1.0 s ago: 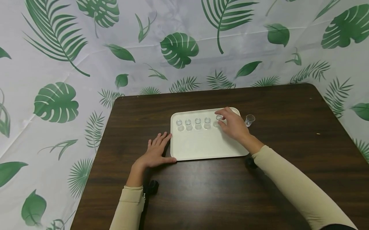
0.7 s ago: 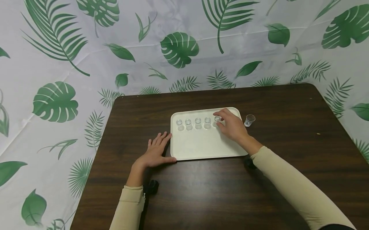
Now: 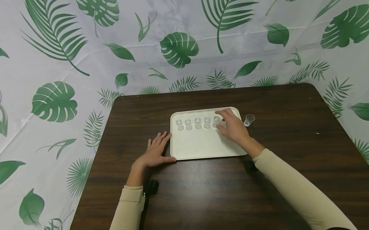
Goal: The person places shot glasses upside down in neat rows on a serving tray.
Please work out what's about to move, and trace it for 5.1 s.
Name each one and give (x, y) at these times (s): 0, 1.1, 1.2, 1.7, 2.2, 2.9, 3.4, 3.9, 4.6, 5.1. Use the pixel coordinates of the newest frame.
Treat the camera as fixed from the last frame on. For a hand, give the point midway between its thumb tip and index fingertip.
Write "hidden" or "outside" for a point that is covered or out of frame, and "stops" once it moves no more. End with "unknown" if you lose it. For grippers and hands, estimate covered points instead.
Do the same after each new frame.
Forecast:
clear shot glass: (249, 120) (249, 120) (249, 120) (249, 120) (249, 120) (248, 120) (252, 119) (257, 116) (246, 114) (233, 118)
right hand: (218, 119) (252, 118) (252, 119) (252, 122) (251, 122) (250, 122) (254, 121) (259, 118) (250, 113) (236, 115)

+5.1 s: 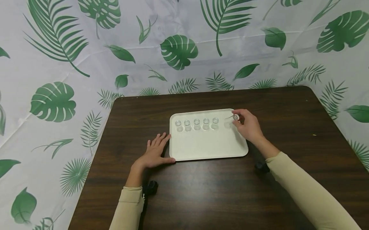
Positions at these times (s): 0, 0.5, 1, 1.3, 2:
right hand: (235, 117) (228, 118) (226, 119) (226, 119) (240, 122)

